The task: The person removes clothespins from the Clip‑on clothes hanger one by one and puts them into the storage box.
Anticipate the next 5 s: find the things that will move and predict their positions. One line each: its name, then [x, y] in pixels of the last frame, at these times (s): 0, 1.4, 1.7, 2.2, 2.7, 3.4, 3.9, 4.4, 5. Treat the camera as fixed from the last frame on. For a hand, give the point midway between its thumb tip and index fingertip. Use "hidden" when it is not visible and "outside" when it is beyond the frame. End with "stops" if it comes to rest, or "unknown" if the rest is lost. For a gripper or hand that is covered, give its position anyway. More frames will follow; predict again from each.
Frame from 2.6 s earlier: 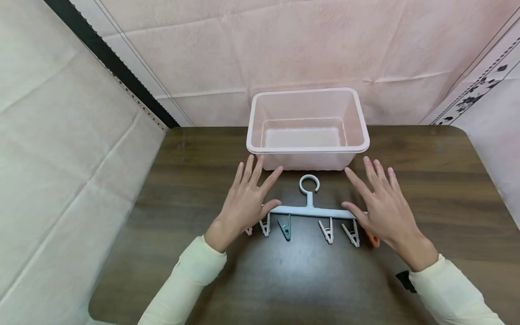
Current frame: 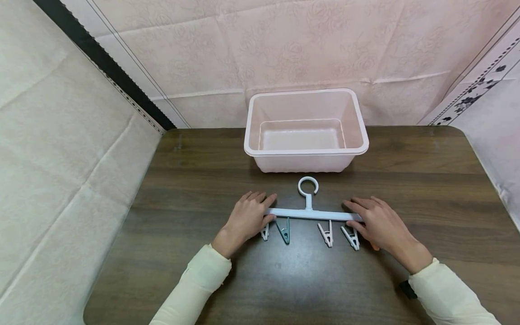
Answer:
light blue clip-on hanger: [309, 213] [308, 214] [308, 215] [308, 216] [309, 216] [310, 215] [310, 212] [309, 207] [309, 203]
orange clothespin: [375, 247] hidden hidden hidden hidden [381, 249] [382, 244] [383, 240] hidden
pale blue clothespin: [353, 238] [353, 240] [353, 241] [353, 241] [353, 240] [356, 241] [358, 236] [358, 231] [359, 227]
left hand: [274, 206] [269, 213] [269, 214] [268, 216] [271, 214] [274, 214] [273, 210] [274, 208] [274, 203]

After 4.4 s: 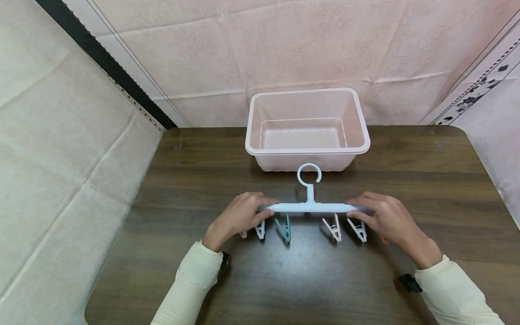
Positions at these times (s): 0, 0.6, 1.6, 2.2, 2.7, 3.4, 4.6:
light blue clip-on hanger: [310, 207] [311, 202] [309, 193] [307, 189] [307, 189] [303, 185] [299, 180]
orange clothespin: [384, 240] hidden hidden hidden hidden [382, 204] [380, 194]
pale blue clothespin: [359, 231] [360, 227] [360, 216] [359, 209] [359, 210] [357, 203] [354, 195]
left hand: [275, 207] [275, 203] [270, 196] [269, 192] [268, 192] [263, 190] [260, 186]
right hand: [345, 209] [345, 205] [347, 193] [346, 187] [349, 183] [371, 167] [394, 173]

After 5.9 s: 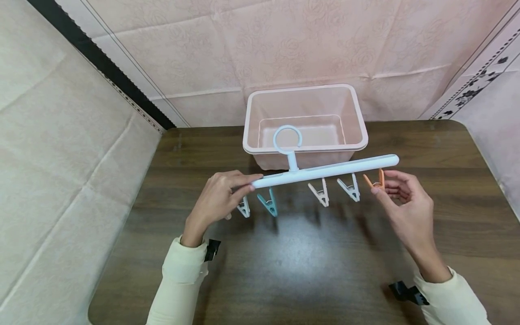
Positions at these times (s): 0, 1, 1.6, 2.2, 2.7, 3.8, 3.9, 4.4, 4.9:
orange clothespin: [377, 183] [385, 183] [392, 183] [393, 182] [396, 183] [390, 180] [389, 178] [384, 166] [376, 146]
right hand: [377, 181] [382, 180] [389, 178] [390, 176] [393, 176] [389, 176] [389, 175] [384, 164] [375, 145]

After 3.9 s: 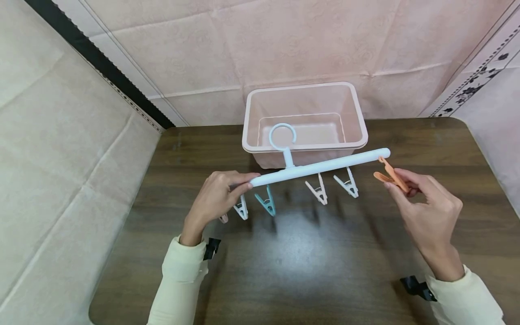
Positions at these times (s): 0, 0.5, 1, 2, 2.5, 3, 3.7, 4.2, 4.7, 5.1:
orange clothespin: [392, 177] [387, 164] [379, 145] [370, 116] [367, 109] [355, 105] [340, 121] [338, 125] [317, 141] [317, 141]
pale blue clothespin: [349, 184] [346, 187] [345, 189] [343, 189] [343, 191] [343, 191] [343, 195] stops
right hand: [391, 174] [387, 163] [377, 144] [367, 117] [365, 109] [349, 104] [335, 122] [333, 125] [334, 122] [338, 118]

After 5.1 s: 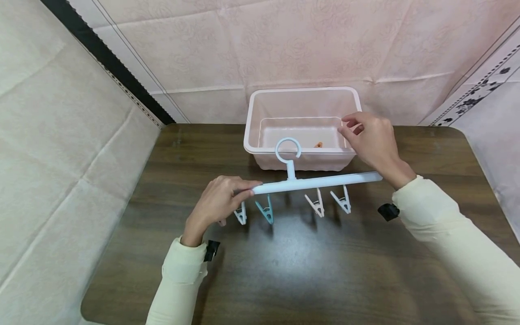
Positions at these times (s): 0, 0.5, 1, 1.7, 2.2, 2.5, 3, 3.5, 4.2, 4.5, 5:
right hand: [341, 123] [348, 119] [355, 128] [362, 144] [360, 161] [360, 169] [359, 177] [354, 184] [348, 192] stops

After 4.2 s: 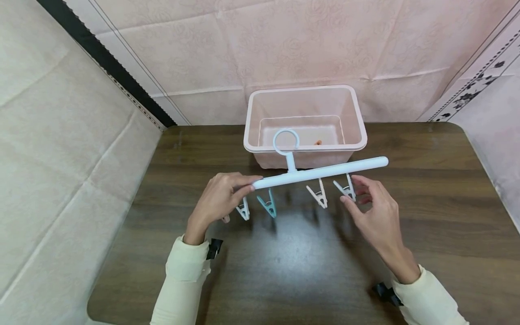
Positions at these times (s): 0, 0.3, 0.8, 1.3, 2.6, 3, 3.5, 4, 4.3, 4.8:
pale blue clothespin: [347, 190] [346, 189] [348, 190] [355, 188] [365, 186] [369, 185] [372, 182] stops
right hand: [346, 187] [346, 187] [347, 186] [353, 185] [362, 184] [367, 182] [370, 179] [378, 179] [377, 182] [376, 183]

